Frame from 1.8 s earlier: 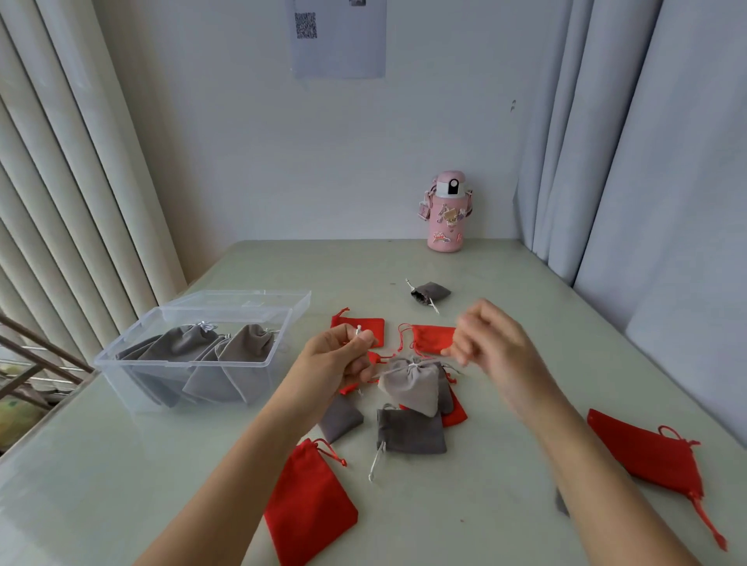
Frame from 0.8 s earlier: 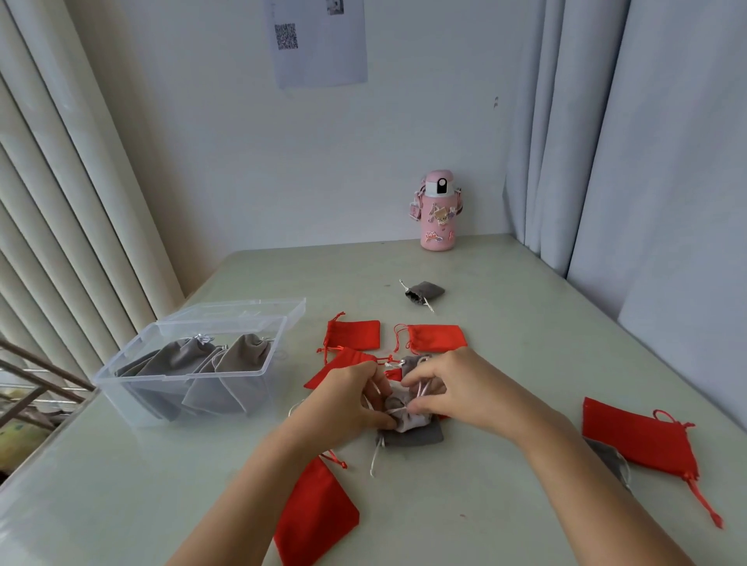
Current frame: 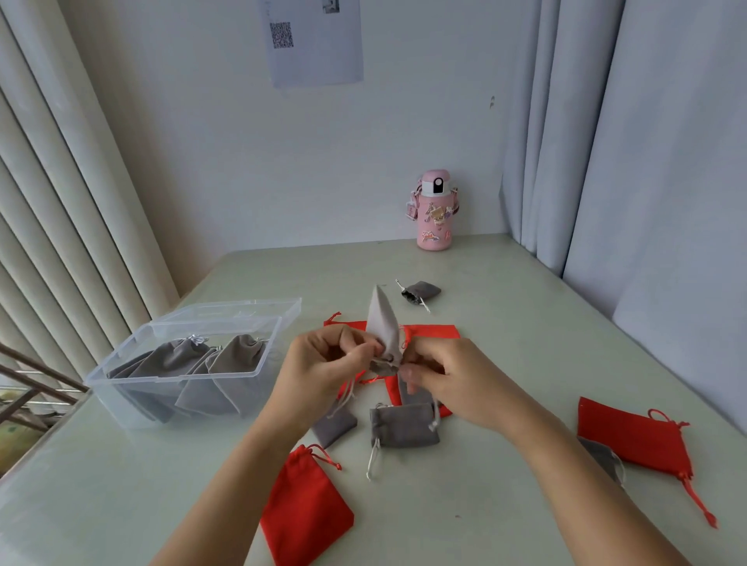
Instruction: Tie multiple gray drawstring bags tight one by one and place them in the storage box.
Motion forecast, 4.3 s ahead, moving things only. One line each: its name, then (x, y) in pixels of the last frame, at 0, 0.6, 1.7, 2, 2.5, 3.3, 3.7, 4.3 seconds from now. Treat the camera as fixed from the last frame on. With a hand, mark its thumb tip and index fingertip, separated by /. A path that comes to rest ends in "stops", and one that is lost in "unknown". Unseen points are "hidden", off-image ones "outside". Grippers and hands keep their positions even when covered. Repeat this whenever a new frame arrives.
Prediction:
light gray drawstring bag: (383, 327) (387, 395) (376, 399) (384, 395) (381, 390) (385, 378) (388, 401) (390, 424)
left hand: (377, 354)/(357, 372) (402, 360)/(377, 381) (381, 338)/(393, 349) (399, 347)/(408, 341) (380, 337)/(391, 351) (382, 339)/(391, 353) (387, 364)/(399, 364) (395, 351)/(397, 378)
right hand: (399, 368)/(409, 383) (399, 371)/(425, 388) (389, 354)/(376, 347) (390, 341)/(379, 330) (386, 350)/(391, 338) (378, 365)/(378, 342) (386, 377)/(387, 373) (393, 386)/(385, 379)

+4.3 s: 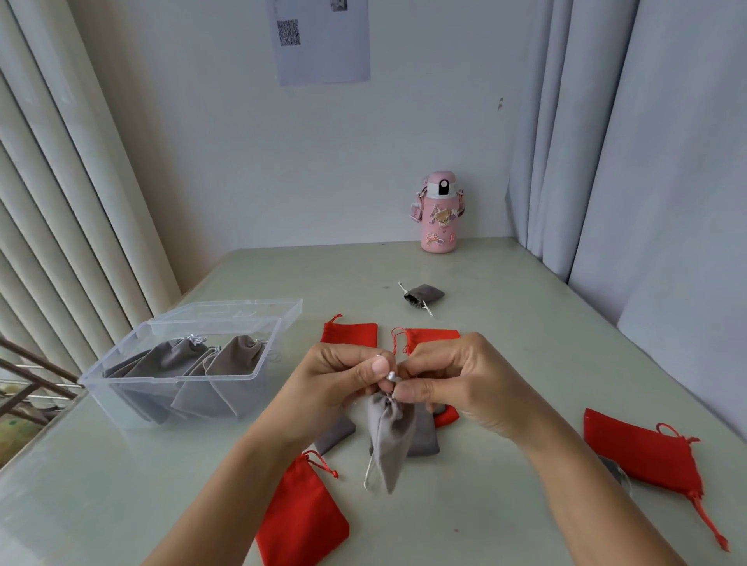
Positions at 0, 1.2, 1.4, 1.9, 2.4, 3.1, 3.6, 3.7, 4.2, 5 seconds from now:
light gray drawstring bag: (389, 434) (387, 410) (385, 409) (408, 361) (401, 339) (399, 370) (411, 372) (400, 371) (278, 342) (244, 352)
left hand: (396, 358)/(397, 386) (398, 362)/(387, 361) (394, 359)/(385, 360) (394, 352)/(385, 367) (400, 370)/(387, 377) (384, 357)/(381, 335) (384, 350)/(401, 376) (361, 330)/(395, 380) (279, 335)/(248, 349) (252, 368)/(225, 364)
right hand: (393, 394)/(384, 387) (399, 362)/(385, 366) (399, 356)/(394, 368) (424, 334)/(418, 341) (435, 317)/(424, 328) (420, 336)/(423, 330) (429, 334)/(426, 321) (425, 331)/(422, 324) (378, 362)/(368, 350) (381, 399)/(374, 390)

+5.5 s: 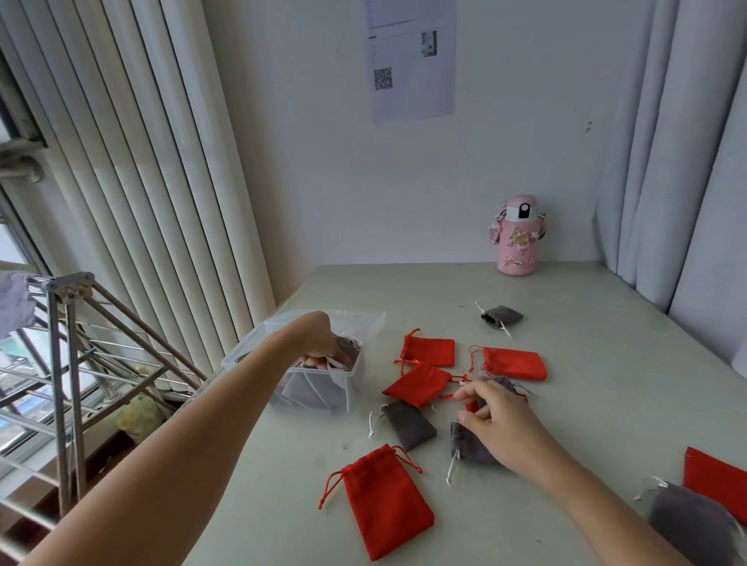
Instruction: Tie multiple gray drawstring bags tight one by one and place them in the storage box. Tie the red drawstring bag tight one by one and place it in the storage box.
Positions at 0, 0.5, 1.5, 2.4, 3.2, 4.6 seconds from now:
red drawstring bag: (386, 499) (386, 499) (425, 452) (489, 387) (480, 380) (480, 397)
left hand: (348, 363)/(326, 358) (337, 365)/(320, 359) (392, 433)/(385, 445) (444, 345)/(426, 368) (435, 333)/(426, 361) (460, 351)/(472, 370)
right hand: (457, 414)/(454, 402) (457, 414)/(454, 402) (418, 425)/(418, 415) (541, 331)/(535, 348) (559, 319)/(565, 359) (468, 370)/(468, 364)

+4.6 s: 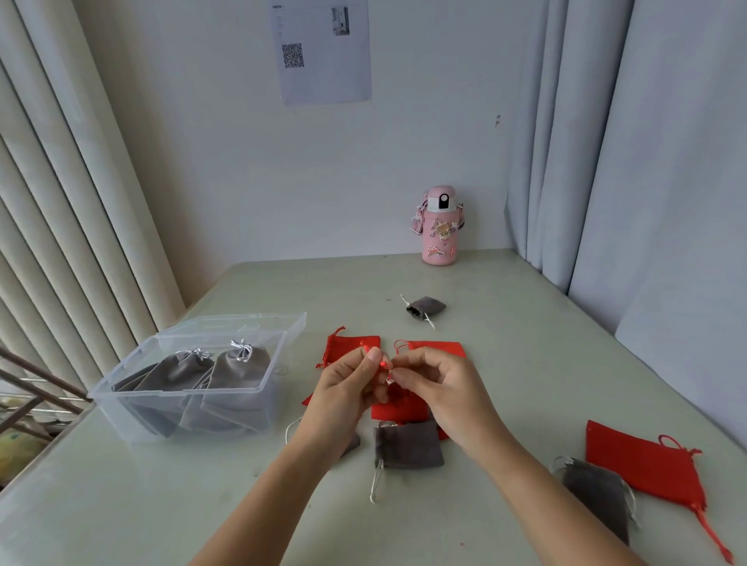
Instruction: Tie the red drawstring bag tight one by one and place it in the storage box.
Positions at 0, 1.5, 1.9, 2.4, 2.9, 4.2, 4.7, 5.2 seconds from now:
red drawstring bag: (400, 400) (399, 393) (387, 332) (415, 385) (407, 402) (392, 422) (403, 421) (400, 406)
left hand: (378, 352)/(391, 372) (359, 341)/(351, 363) (363, 350)/(366, 358) (389, 377)/(394, 373) (383, 366)/(390, 390) (393, 367)/(405, 366) (401, 378)/(408, 373) (391, 359)/(402, 378)
right hand: (388, 371)/(387, 366) (438, 336)/(439, 350) (455, 328)/(470, 343) (434, 341)/(440, 349) (408, 379)/(405, 368) (397, 364)/(392, 367) (402, 371)/(390, 368) (394, 373)/(406, 358)

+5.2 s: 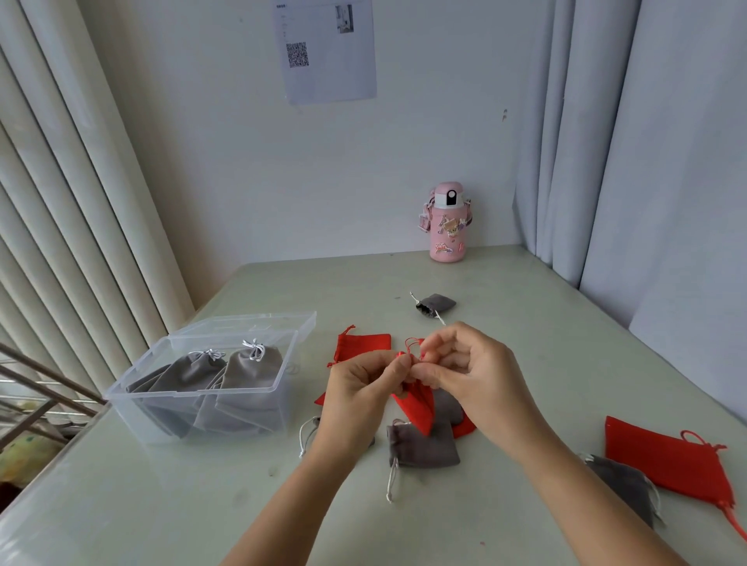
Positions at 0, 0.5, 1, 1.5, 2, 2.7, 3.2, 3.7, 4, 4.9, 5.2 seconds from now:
red drawstring bag: (416, 404) (419, 409) (417, 406) (411, 416) (403, 432) (405, 414) (406, 414) (407, 409) (418, 388) (438, 381) (427, 392)
left hand: (405, 356)/(417, 375) (412, 357)/(414, 380) (408, 357)/(415, 376) (414, 368)/(421, 377) (405, 362)/(412, 382) (403, 362)/(398, 358) (408, 364)/(407, 353) (402, 352)/(397, 352) (411, 361)/(404, 357) (437, 374)/(421, 363) (406, 372)/(404, 370)
right hand: (409, 371)/(421, 356) (409, 381)/(419, 366) (405, 377)/(416, 370) (406, 376)/(407, 381) (404, 377)/(396, 382) (412, 353)/(420, 381) (414, 360)/(404, 366) (414, 352)/(404, 362) (429, 341)/(417, 349) (446, 328)/(439, 339) (422, 334)/(417, 346)

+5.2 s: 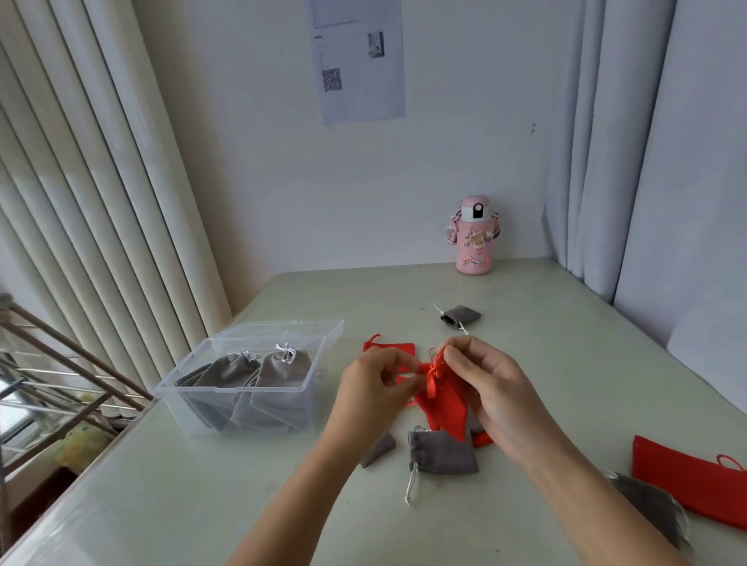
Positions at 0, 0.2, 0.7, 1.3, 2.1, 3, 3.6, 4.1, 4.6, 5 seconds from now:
red drawstring bag: (442, 397) (422, 384) (285, 336) (284, 376) (287, 374) (277, 373) (271, 380) stops
red drawstring bag: (378, 397) (378, 397) (378, 397) (378, 397) (378, 397) (378, 397) (378, 397) (386, 367) (459, 380) (454, 390)
left hand: (425, 379)/(423, 376) (394, 366)/(403, 364) (278, 337)/(270, 324) (287, 378)/(276, 360) (309, 355)/(276, 371) (301, 369)/(257, 369) (382, 356)/(363, 343) (371, 370)/(378, 372) (437, 370)/(439, 363) (426, 361)/(433, 354)
right hand: (440, 343)/(436, 353) (436, 354)/(419, 354) (419, 397)/(416, 399) (418, 409)/(415, 408) (417, 413)/(414, 408) (417, 412)/(415, 407) (428, 403)/(425, 397) (427, 398)/(426, 395) (456, 353)/(448, 362) (466, 343)/(453, 345)

